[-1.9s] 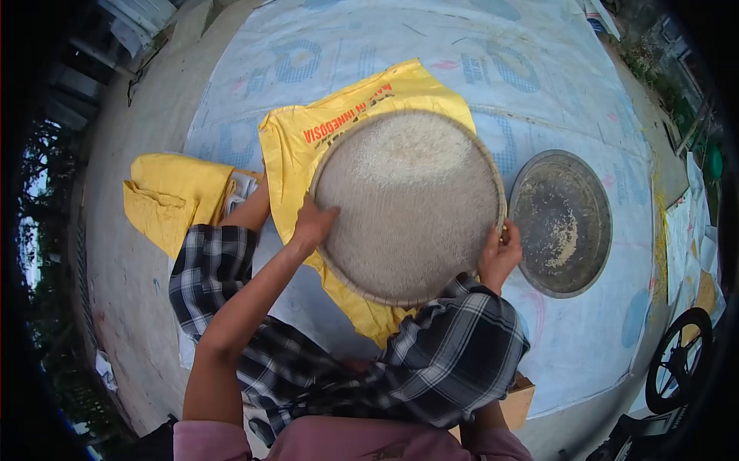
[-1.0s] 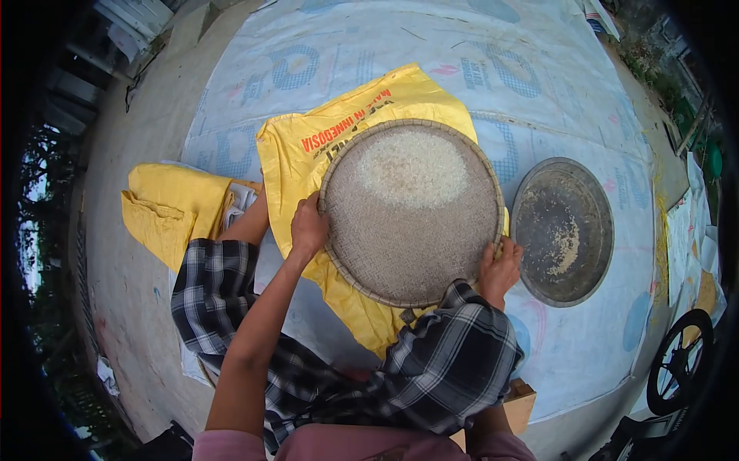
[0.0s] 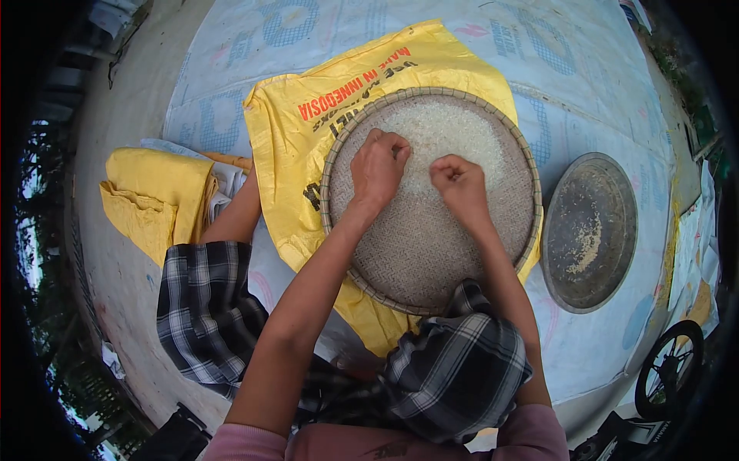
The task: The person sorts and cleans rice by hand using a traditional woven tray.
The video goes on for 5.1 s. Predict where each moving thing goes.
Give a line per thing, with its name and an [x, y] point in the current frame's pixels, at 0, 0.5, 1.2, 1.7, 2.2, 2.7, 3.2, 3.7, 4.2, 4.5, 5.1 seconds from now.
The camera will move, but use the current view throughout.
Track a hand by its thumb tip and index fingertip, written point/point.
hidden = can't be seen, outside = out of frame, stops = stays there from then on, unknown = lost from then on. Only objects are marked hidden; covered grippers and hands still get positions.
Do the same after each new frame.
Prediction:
left hand: [406, 153]/[401, 147] [406, 154]/[399, 145] [416, 145]/[411, 137] [395, 142]/[396, 149] [396, 147]/[394, 147] [410, 159]/[400, 150] [376, 135]/[382, 138] [393, 135]/[386, 134] [397, 136]/[393, 136] [397, 133]/[392, 133] [407, 171]/[398, 164]
right hand: [434, 171]/[434, 170] [427, 170]/[431, 167] [452, 150]/[449, 152] [449, 173]/[449, 175] [448, 163]/[447, 171] [433, 154]/[434, 156] [416, 146]/[417, 146] [428, 128]/[427, 133] [427, 143]/[429, 143] [442, 144]/[442, 145] [445, 173]/[445, 175]

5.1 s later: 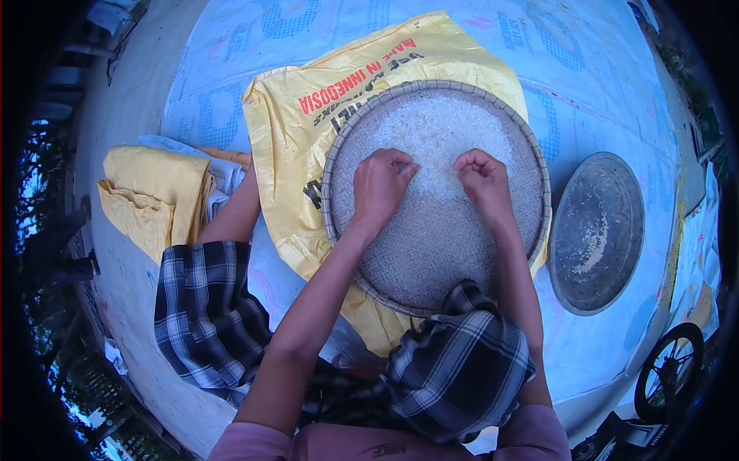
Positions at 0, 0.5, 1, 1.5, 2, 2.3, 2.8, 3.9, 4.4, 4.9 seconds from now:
left hand: [413, 168]/[403, 161] [381, 142]/[384, 141] [426, 156]/[421, 151] [399, 145]/[393, 141] [378, 131]/[381, 134] [410, 154]/[401, 152] [401, 159]/[394, 156] [395, 143]/[393, 149] [412, 169]/[406, 164] [393, 169]/[394, 172]
right hand: [453, 171]/[452, 173] [447, 171]/[449, 170] [435, 166]/[439, 163] [434, 134]/[440, 133] [424, 139]/[428, 138] [427, 164]/[429, 164] [442, 166]/[442, 175] [427, 141]/[432, 141] [429, 173]/[434, 170] [458, 179]/[456, 179]

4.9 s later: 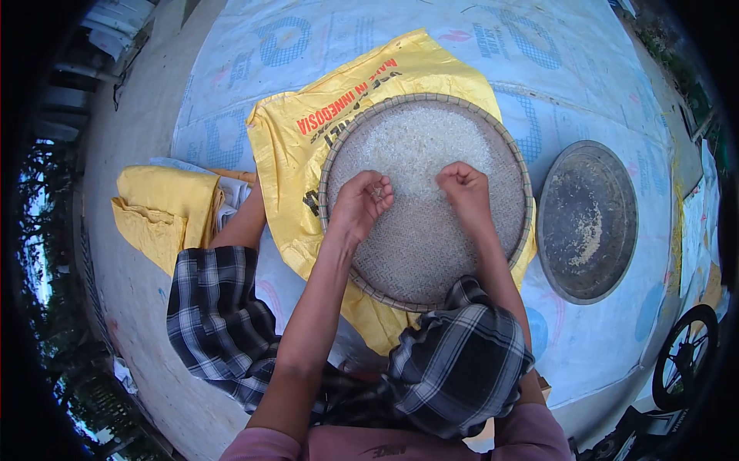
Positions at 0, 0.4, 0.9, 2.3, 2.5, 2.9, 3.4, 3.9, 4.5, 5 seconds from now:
round woven bamboo tray: [426, 202] [426, 202] [426, 202] [437, 225] [424, 226] [444, 227] [430, 231] [425, 219] [437, 205] [452, 218]
left hand: [377, 173]/[379, 176] [414, 173]/[408, 171] [433, 172]/[431, 175] [326, 243]/[321, 231] [329, 228]/[321, 213] [332, 226]/[327, 213] [330, 219]/[305, 200] [334, 216]/[312, 198] [354, 209]/[342, 187] [347, 230]/[344, 227]
right hand: [438, 179]/[436, 179] [437, 174]/[436, 176] [473, 191]/[463, 197] [550, 233]/[554, 225] [541, 239]/[545, 229] [554, 248]/[559, 238] [536, 252]/[542, 244] [536, 251]/[545, 242] [528, 238]/[537, 229] [545, 254]/[554, 243]

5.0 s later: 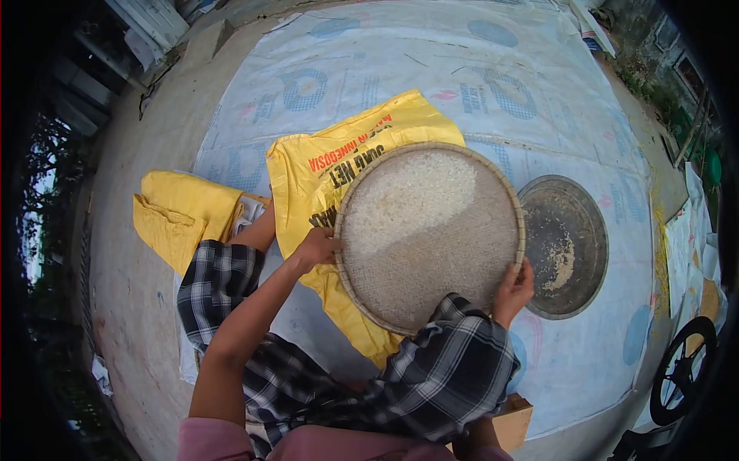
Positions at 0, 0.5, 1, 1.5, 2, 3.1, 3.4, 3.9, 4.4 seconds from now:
round woven bamboo tray: [430, 239] [412, 238] [417, 234] [429, 234] [428, 242] [406, 237] stops
left hand: [344, 242]/[342, 242] [337, 233]/[331, 230] [348, 230]/[342, 220] [353, 238]/[341, 223] [351, 245]/[337, 227] [333, 232]/[320, 217] [324, 230]/[317, 210] [362, 194]/[359, 188] [358, 183]/[363, 186]
right hand: [508, 264]/[517, 256] [496, 265]/[507, 255] [497, 264]/[506, 254] [504, 269]/[513, 260] [503, 275]/[513, 267] [478, 270]/[490, 265] [477, 268]/[489, 263] [412, 206]/[412, 203] [393, 187]/[395, 184]

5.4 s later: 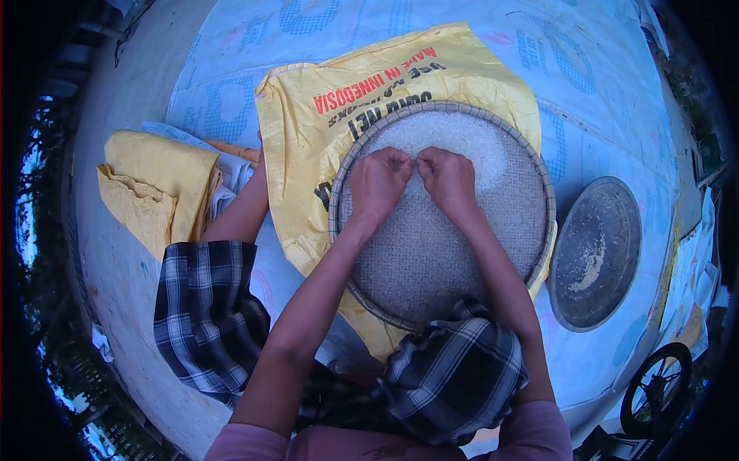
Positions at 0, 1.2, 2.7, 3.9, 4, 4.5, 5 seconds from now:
left hand: [405, 163]/[401, 161] [396, 159]/[394, 162] [403, 165]/[401, 164] [447, 162]/[438, 152] [442, 159]/[433, 153] [451, 161]/[441, 155] [446, 170]/[434, 166]
right hand: [423, 161]/[423, 160] [424, 160]/[425, 158] [435, 171]/[435, 170] [460, 154]/[461, 151] [455, 152]/[456, 150] [455, 177]/[458, 174] [468, 170]/[471, 168]

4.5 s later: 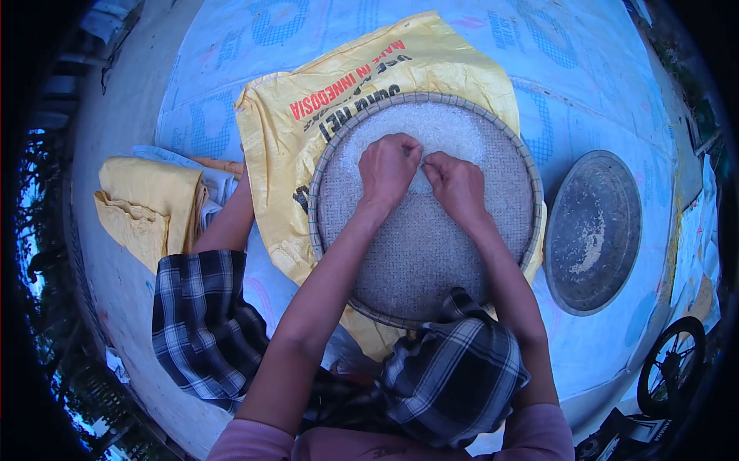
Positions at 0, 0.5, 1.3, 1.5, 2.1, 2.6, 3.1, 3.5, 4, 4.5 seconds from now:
left hand: [423, 151]/[413, 146] [418, 161]/[406, 158] [409, 142]/[400, 137] [396, 147]/[392, 146] [394, 159]/[392, 159] [401, 145]/[393, 142] [376, 153]/[378, 151] [411, 159]/[400, 156] [385, 179]/[386, 177] [392, 166]/[388, 169]
right hand: [429, 166]/[432, 163] [443, 158]/[446, 156] [442, 156]/[445, 161] [433, 157]/[439, 159] [431, 168]/[429, 164] [419, 169]/[422, 168] [422, 147]/[427, 143] [433, 177]/[436, 179] [430, 175]/[431, 174] [435, 182]/[437, 185]

